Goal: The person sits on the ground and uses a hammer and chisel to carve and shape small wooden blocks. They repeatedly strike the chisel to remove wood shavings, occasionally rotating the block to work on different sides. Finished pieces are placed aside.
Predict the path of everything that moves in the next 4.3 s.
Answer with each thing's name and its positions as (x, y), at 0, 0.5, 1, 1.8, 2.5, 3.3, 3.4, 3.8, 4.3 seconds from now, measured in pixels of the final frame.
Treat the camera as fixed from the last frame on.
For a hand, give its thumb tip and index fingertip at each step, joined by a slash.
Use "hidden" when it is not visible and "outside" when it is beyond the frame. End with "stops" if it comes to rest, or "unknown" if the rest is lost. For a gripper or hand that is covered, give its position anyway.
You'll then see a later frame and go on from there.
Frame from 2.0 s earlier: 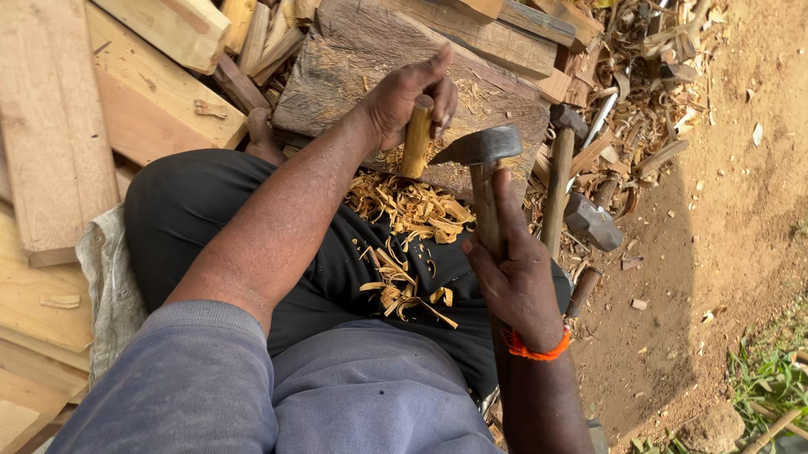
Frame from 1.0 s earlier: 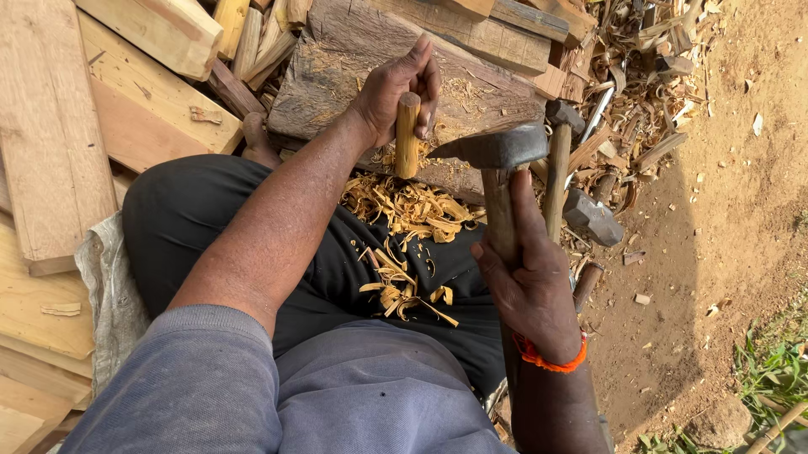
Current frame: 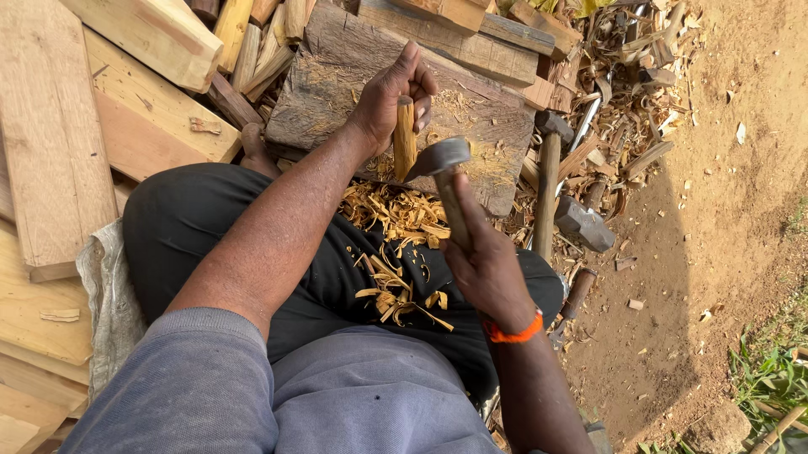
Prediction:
adze with steel head and wooden handle: (456, 214) (529, 247) (538, 241) (545, 255) (543, 254) (537, 240) (539, 233) (525, 219) (513, 184)
carved yellow wooden peg: (404, 137) (417, 151) (449, 142) (510, 313) (535, 408) (469, 123) (455, 127) (438, 135) (430, 139)
left hand: (404, 49)/(425, 89) (432, 111)/(439, 102) (431, 122)/(426, 141) (466, 326)/(501, 343) (516, 437)/(545, 399) (478, 148)/(495, 106) (472, 94)/(485, 88) (466, 90)/(459, 114) (458, 99)/(452, 111)
right hand: (449, 250)/(467, 176) (506, 258)/(558, 204) (512, 251)/(570, 197) (517, 272)/(578, 219) (514, 269)/(577, 218) (512, 254)/(565, 198) (514, 253)/(567, 196) (503, 250)/(541, 186) (488, 219)/(532, 137)

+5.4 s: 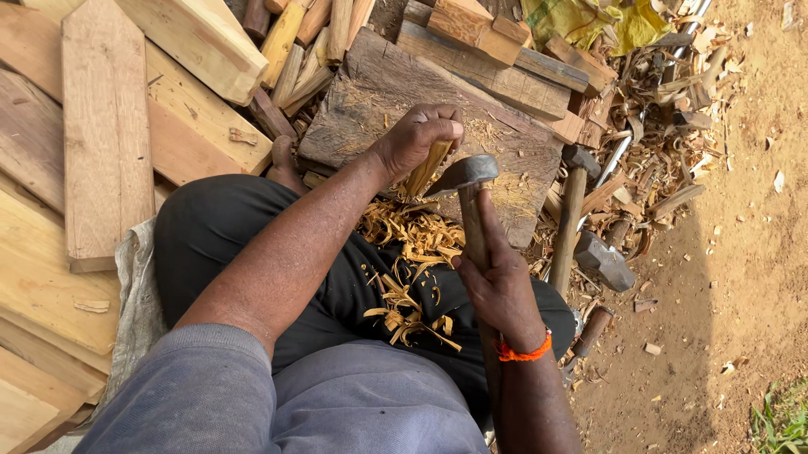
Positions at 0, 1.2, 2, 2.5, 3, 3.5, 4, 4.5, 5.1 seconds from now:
adze with steel head and wooden handle: (475, 230) (479, 223) (487, 224) (484, 227) (465, 227) (454, 231) (463, 229) (505, 240) (530, 270)
carved yellow wooden peg: (428, 164) (425, 159) (425, 159) (423, 158) (426, 157) (422, 153) (419, 155) (426, 147) (486, 116)
left hand: (458, 126)/(452, 141) (449, 120)/(447, 140) (456, 126)/(449, 134) (455, 114)/(446, 120) (457, 120)/(445, 126) (441, 101)/(437, 126) (441, 83)/(438, 124) (437, 85)/(448, 111) (470, 150)/(486, 111)
right hand: (457, 259)/(486, 189) (463, 258)/(492, 182) (471, 260)/(508, 190) (466, 259)/(500, 191) (453, 261)/(478, 189) (445, 259)/(464, 187) (441, 259)/(469, 186) (482, 267)/(520, 206) (502, 281)/(552, 226)

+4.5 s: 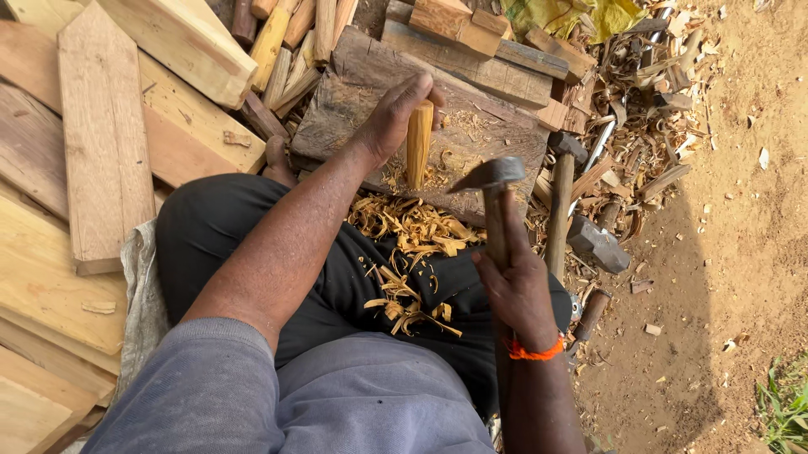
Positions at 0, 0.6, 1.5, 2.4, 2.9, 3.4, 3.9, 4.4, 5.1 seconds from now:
adze with steel head and wooden handle: (497, 230) (525, 259) (526, 252) (524, 253) (533, 263) (535, 253) (530, 220) (533, 249) (535, 216)
carved yellow wooden peg: (418, 145) (481, 112) (441, 158) (433, 155) (279, 39) stops
pinkish-tan pointed plank: (106, 139) (106, 139) (106, 139) (106, 139) (106, 139) (159, 163) outside outside outside
pale cream pointed plank: (179, 43) (179, 43) (179, 43) (179, 43) (179, 43) (179, 43) (179, 43) (179, 43) outside
left hand: (423, 83)/(436, 108) (457, 143)/(471, 105) (466, 118)/(454, 113) (460, 145)/(464, 114) outside (160, 81)/outside outside outside (212, 13)/outside
right hand: (477, 257)/(509, 195) (498, 271)/(544, 214) (499, 269)/(545, 213) (500, 272)/(542, 214) (505, 276)/(552, 221) (510, 272)/(561, 218) (507, 234)/(556, 182) (506, 254)/(558, 196) (512, 234)/(558, 176)

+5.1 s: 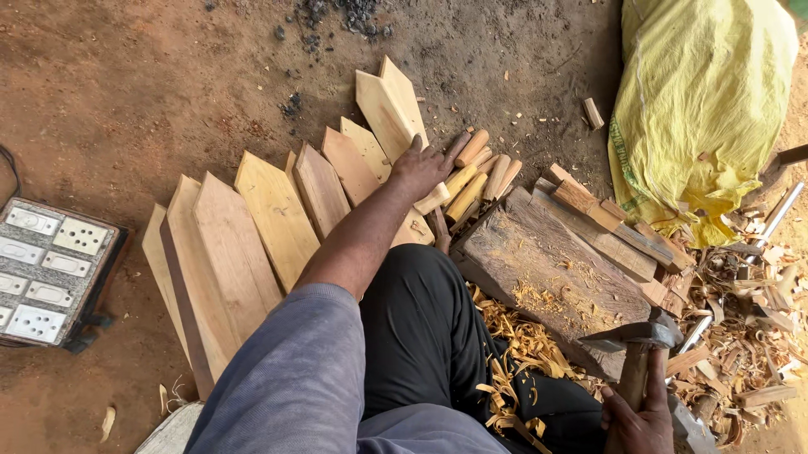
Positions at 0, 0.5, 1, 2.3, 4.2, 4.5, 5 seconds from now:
adze with steel head and wooden handle: (633, 381) (636, 353) (600, 328) (603, 315) (626, 349) (622, 354) (622, 411)
pale cream pointed plank: (394, 136) (230, 187) outside (162, 305) (121, 346) (121, 346) hidden
pale cream pointed plank: (405, 98) (405, 98) (405, 98) (405, 98) (147, 231) (46, 323) (160, 388)
right hand: (606, 391)/(660, 350) (606, 371)/(660, 325) (575, 337)/(599, 317) (587, 351)/(626, 314) (598, 366)/(636, 340) (600, 366)/(602, 375) (606, 404)/(645, 360)

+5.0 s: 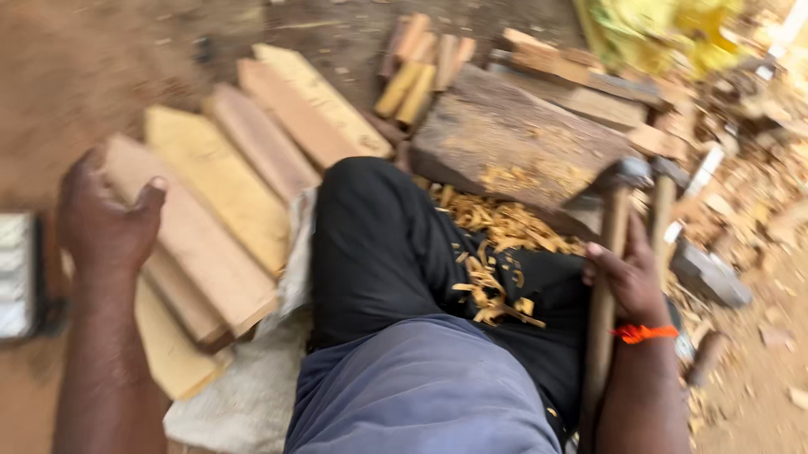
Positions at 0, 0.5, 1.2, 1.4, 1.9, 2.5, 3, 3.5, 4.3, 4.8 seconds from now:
adze with steel head and wooden handle: (610, 259) (628, 256) (617, 266) (613, 260) (611, 252) (609, 199) (609, 149) (612, 147) (724, 115) (736, 187)
rough brown wooden block: (553, 66) (553, 66) (578, 62) (572, 44) (525, 116) (519, 134) (516, 135) (521, 143) (520, 144) (518, 149)
left hand: (169, 189)/(109, 157) (527, 133)/(510, 83) (577, 85)/(591, 33) (587, 30)/(587, 11) (520, 60)/(555, 83) (525, 95)/(542, 101) (525, 100)/(543, 106) (525, 103)/(542, 111) (525, 106)/(541, 115) (522, 109)/(538, 116)
right hand: (594, 256)/(626, 205) (615, 265)/(603, 229) (617, 277)/(590, 237) (613, 275)/(590, 233) (591, 266)/(628, 222) (588, 235)/(624, 170) (579, 187)/(629, 114) (586, 190)/(635, 119) (629, 155)/(727, 66) (718, 131)/(782, 77)

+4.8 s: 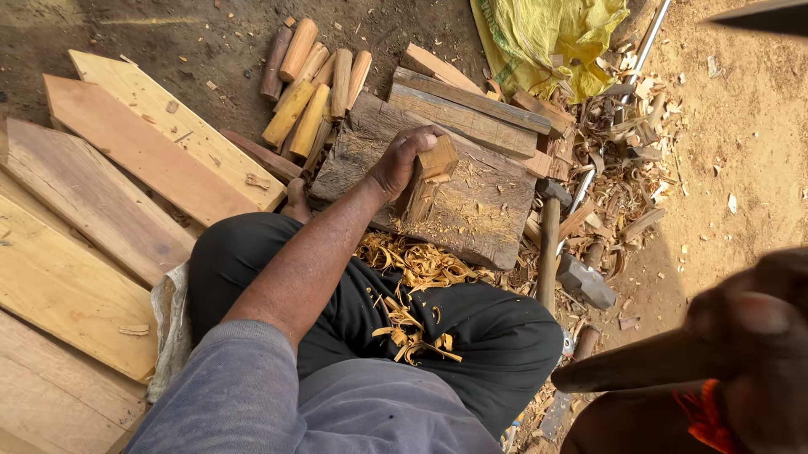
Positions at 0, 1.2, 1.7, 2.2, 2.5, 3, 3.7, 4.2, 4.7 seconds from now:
adze with steel head and wooden handle: (688, 351) (698, 363) (465, 228) (548, 228) (584, 223) (536, 216) (468, 235) (659, 251) (467, 236)
left hand: (429, 141)/(445, 143) (429, 139)/(446, 141) (421, 122)/(440, 126) (429, 136)/(448, 136) (427, 136)/(447, 136) (424, 134)/(443, 134) (428, 128)/(445, 132) (433, 140)/(449, 140) (421, 132)/(438, 134)
right hand: (664, 270)/(733, 223) (667, 295)/(686, 300) (457, 262)/(477, 198) (499, 258)/(565, 174) (544, 280)/(629, 208) (508, 270)/(569, 195) (456, 264)/(480, 199) (510, 281)/(554, 215) (457, 267)/(478, 198)

